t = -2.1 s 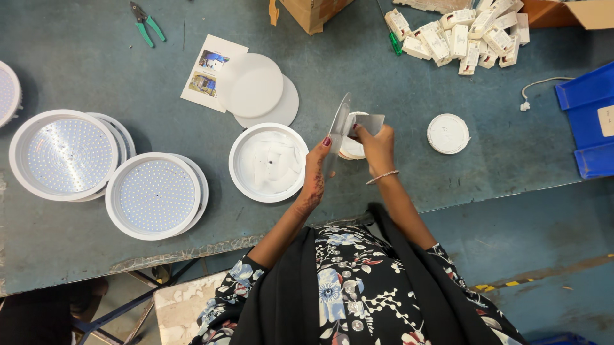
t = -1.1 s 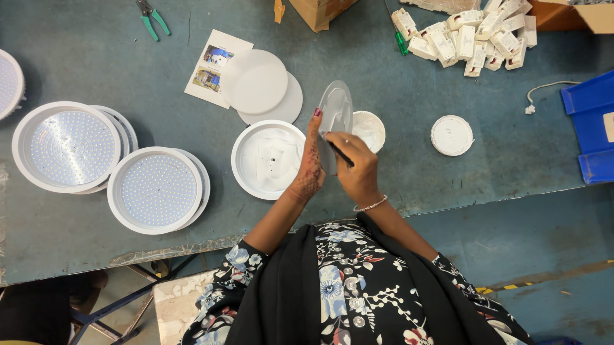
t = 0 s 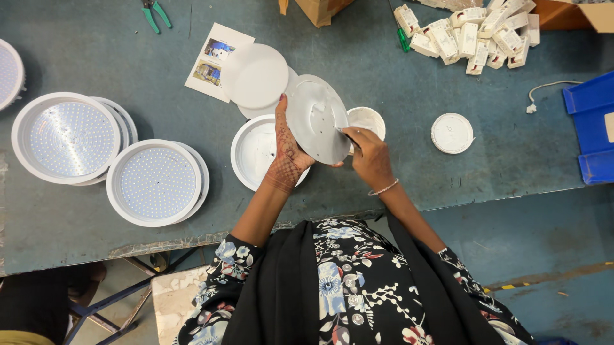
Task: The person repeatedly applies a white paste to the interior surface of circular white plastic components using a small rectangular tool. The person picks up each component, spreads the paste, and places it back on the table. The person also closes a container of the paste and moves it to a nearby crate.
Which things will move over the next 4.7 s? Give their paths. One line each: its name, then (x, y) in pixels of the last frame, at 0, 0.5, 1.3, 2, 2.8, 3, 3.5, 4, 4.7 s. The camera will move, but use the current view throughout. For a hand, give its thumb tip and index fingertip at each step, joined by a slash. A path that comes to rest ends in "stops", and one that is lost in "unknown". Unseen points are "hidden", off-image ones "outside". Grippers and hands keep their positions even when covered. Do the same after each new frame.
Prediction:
round LED plate with metal back: (318, 119) (317, 108) (323, 105) (314, 109) (305, 109) (312, 113) (310, 114) (318, 123) (313, 120)
rectangular metal scraper: (349, 137) (349, 131) (346, 91) (332, 106) (326, 133) (340, 90) (334, 132) (322, 97) (318, 158)
left hand: (282, 95)/(324, 94) (290, 102)/(317, 94) (307, 113)/(326, 107) (288, 109)/(307, 99) (278, 114)/(296, 102) (281, 119)/(304, 108) (277, 115)/(304, 106) (294, 111)/(321, 108) (277, 99)/(317, 99)
right hand: (356, 142)/(345, 128) (342, 131)/(347, 130) (335, 98)/(337, 87) (333, 109)/(326, 97) (322, 138)/(325, 131) (333, 96)/(330, 87) (331, 133)/(324, 123) (315, 103)/(317, 93) (317, 157)/(307, 145)

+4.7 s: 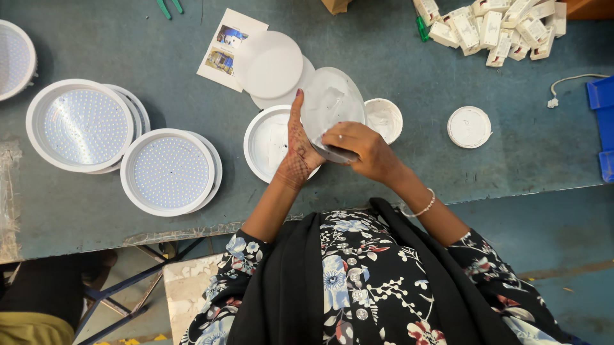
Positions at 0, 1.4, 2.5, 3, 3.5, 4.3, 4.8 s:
round LED plate with metal back: (333, 113) (318, 118) (289, 144) (278, 145) (79, 228) (76, 205) (76, 205)
round white plastic housing: (276, 145) (276, 145) (276, 145) (268, 144) (71, 226) (78, 206) (78, 206)
rectangular metal scraper: (338, 151) (301, 136) (457, 93) (482, 85) (472, 87) (498, 141) (449, 139)
left hand: (297, 91)/(337, 91) (276, 107)/(309, 105) (290, 157)/(278, 136) (232, 146)/(233, 149) (57, 268)/(76, 273) (112, 193)/(104, 187) (392, 112)/(390, 116)
right hand: (337, 150)/(328, 139) (310, 149)/(300, 126) (471, 94)/(462, 94) (495, 87)/(492, 83) (489, 92)/(478, 78) (513, 145)/(507, 143) (460, 138)/(449, 136)

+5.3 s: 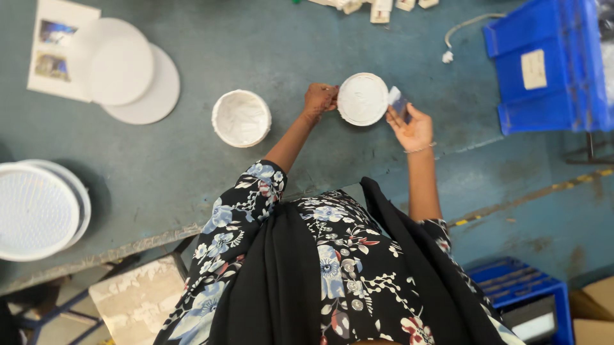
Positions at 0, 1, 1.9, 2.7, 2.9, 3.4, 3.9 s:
rectangular metal scraper: (398, 103) (339, 64) (244, 125) (261, 125) (258, 151) (216, 159) (117, 153)
white paste tub: (241, 118) (241, 118) (241, 118) (252, 125) (258, 151) (209, 149) (90, 141)
round white tub lid: (363, 99) (224, 130) (236, 124) (251, 123) (256, 149) (202, 148) (77, 141)
left hand: (341, 83)/(340, 95) (249, 145)/(252, 139) (235, 156)/(211, 137) (279, 134)/(244, 120) (281, 156)/(255, 147) (235, 170)/(209, 155) (139, 170)/(100, 145)
right hand: (410, 103)/(405, 103) (352, 62)/(346, 60) (258, 131)/(245, 128) (398, 101)/(392, 85) (403, 103)/(398, 89) (397, 98)/(395, 93) (443, 137)/(441, 128)

